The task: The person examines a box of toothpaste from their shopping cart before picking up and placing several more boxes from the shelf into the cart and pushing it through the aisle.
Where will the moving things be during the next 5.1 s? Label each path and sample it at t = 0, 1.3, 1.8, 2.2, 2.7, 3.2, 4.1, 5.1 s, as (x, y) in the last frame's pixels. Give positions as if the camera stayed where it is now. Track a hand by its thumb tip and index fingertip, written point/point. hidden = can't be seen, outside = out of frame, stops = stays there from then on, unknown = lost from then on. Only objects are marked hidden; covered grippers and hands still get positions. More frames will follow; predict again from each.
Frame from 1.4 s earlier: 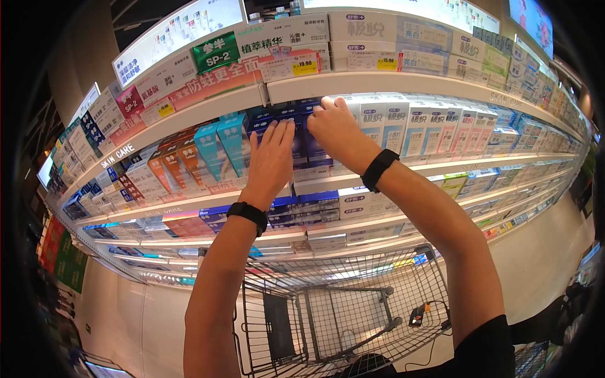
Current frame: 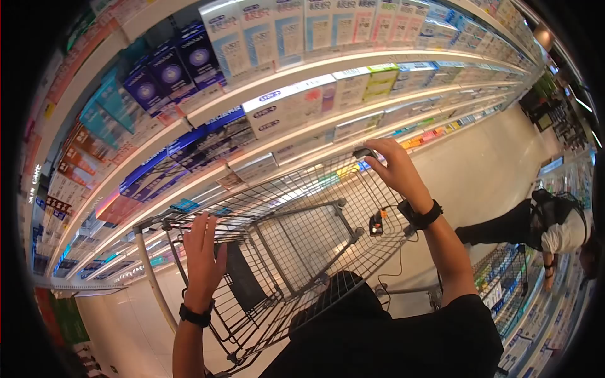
metal wire shopping cart: (279, 250) (284, 265) (289, 263) (269, 258) (269, 258) (269, 258) (311, 226) (334, 202)
black and orange barcode scanner: (376, 224) (376, 224) (376, 224) (366, 233) (331, 233) (420, 190) (483, 195) (496, 202)
left hand: (221, 247)/(213, 218) (280, 337)/(271, 325) (311, 311)/(296, 299) (342, 235)/(345, 241) (327, 238)/(329, 241) (427, 227)/(413, 196) (340, 200)/(340, 209) (381, 162)/(372, 166)
right hand: (369, 162)/(368, 146) (386, 236)/(390, 227) (383, 241)/(389, 240) (371, 244)/(375, 246) (373, 292)/(373, 290) (430, 214)/(409, 202) (481, 206)/(481, 206) (490, 208)/(488, 214)

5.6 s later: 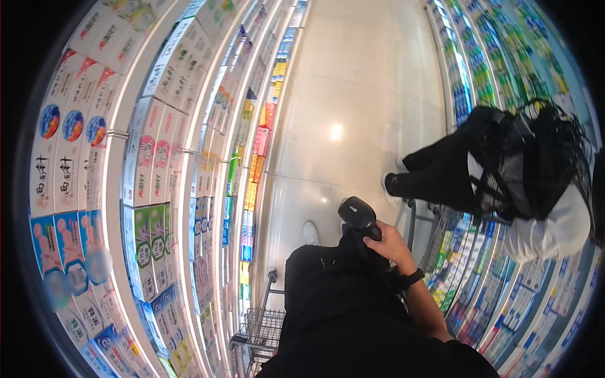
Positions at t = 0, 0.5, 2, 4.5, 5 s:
metal wire shopping cart: (257, 340) (283, 346) (311, 254) hidden hidden
black and orange barcode scanner: (361, 218) (378, 98) (340, 17) hidden hidden
left hand: (274, 341)/(274, 344) (316, 333)/(306, 338) (333, 175)/(339, 179) unknown
right hand: (366, 239)/(369, 228) (381, 115)/(379, 111) (349, 16)/(349, 16) unknown

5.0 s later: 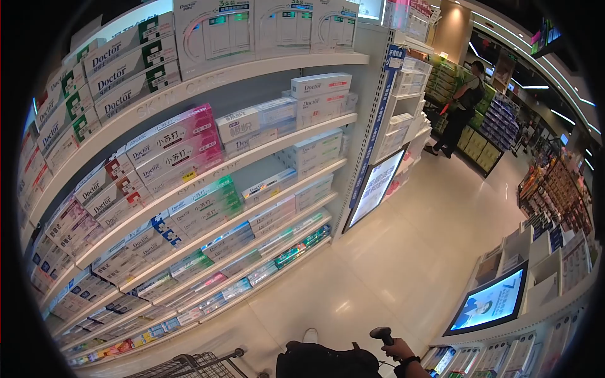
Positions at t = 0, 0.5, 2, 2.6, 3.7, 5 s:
metal wire shopping cart: hidden hidden (350, 319) (387, 301) (428, 247) (436, 212)
black and orange barcode scanner: hidden hidden (405, 205) (404, 222) (421, 228) (425, 212)

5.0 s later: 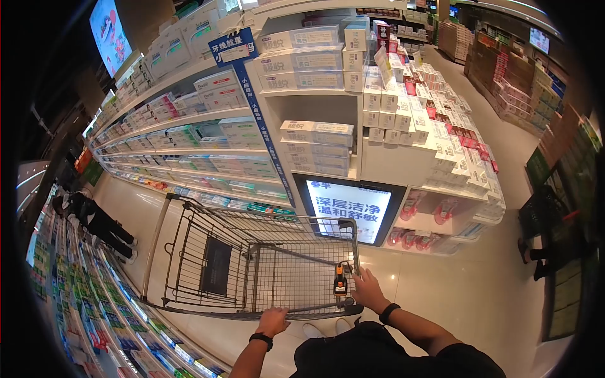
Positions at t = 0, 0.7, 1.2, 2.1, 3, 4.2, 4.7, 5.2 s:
metal wire shopping cart: (260, 263) (258, 263) (257, 264) (258, 278) (256, 275) (299, 272) (315, 265) (333, 265)
left hand: (289, 323)/(286, 313) (269, 324)/(263, 315) (266, 322)/(263, 319) (268, 320)/(264, 316) (270, 320)/(267, 316) (284, 325)/(287, 313) (282, 320)/(282, 308) (295, 316)/(297, 302)
right hand: (352, 292)/(353, 276) (355, 297)/(355, 279) (354, 297)/(359, 280) (356, 295)/(364, 297) (358, 294)/(365, 297) (406, 297)/(411, 300) (423, 292)/(425, 296) (433, 288)/(435, 292)

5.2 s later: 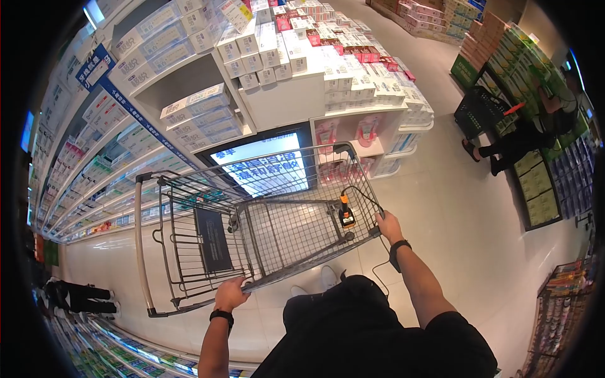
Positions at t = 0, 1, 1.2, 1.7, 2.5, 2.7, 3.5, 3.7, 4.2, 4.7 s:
metal wire shopping cart: (260, 229) (255, 217) (250, 215) (250, 209) (249, 203) (247, 201) (222, 210) (220, 210) (223, 208) (226, 205)
left hand: (249, 293)/(244, 279) (256, 284)/(250, 273) (255, 283)/(250, 273) (254, 277)/(247, 268) (252, 269)/(246, 261) (254, 269)/(247, 259) (249, 271)/(245, 256) stops
right hand: (377, 214)/(382, 217) (378, 200)/(384, 203) (378, 197)/(383, 201) (377, 193)/(382, 198) (376, 189)/(382, 194) (375, 187)/(384, 184) (183, 114)/(178, 94) (186, 115)/(184, 100) (182, 115)/(179, 103) (187, 118)/(177, 97)

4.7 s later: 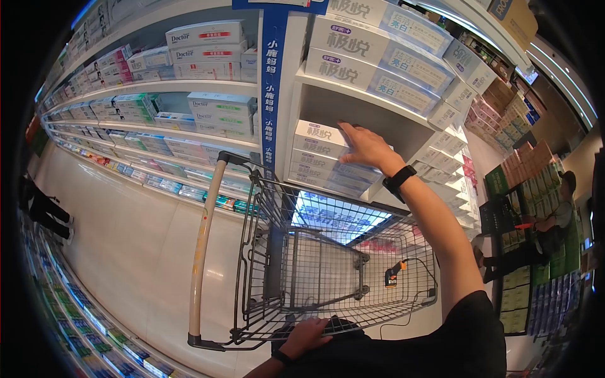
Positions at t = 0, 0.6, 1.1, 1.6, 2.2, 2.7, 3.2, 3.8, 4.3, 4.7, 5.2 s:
metal wire shopping cart: (320, 265) (319, 264) (319, 263) (322, 264) (326, 266) (322, 267) (329, 271) (353, 270) (344, 266) (338, 269) (336, 280)
left hand: (332, 337)/(325, 324) (332, 337)/(325, 323) (333, 338)/(325, 323) (334, 337)/(326, 323) (332, 338)/(326, 321) (335, 339)/(327, 321) (334, 339)/(329, 323) (338, 340)/(327, 328) (333, 340)/(321, 325) (330, 338)/(319, 325) (309, 347)/(303, 330)
right hand: (344, 160)/(341, 124) (335, 161)/(331, 124) (337, 161)/(331, 126) (360, 165)/(357, 127) (368, 169)/(361, 131) (368, 170)/(361, 134) (372, 192)/(376, 148) (409, 291)/(414, 277) (402, 298)/(406, 291) (397, 300)/(401, 294) (397, 306)/(401, 301)

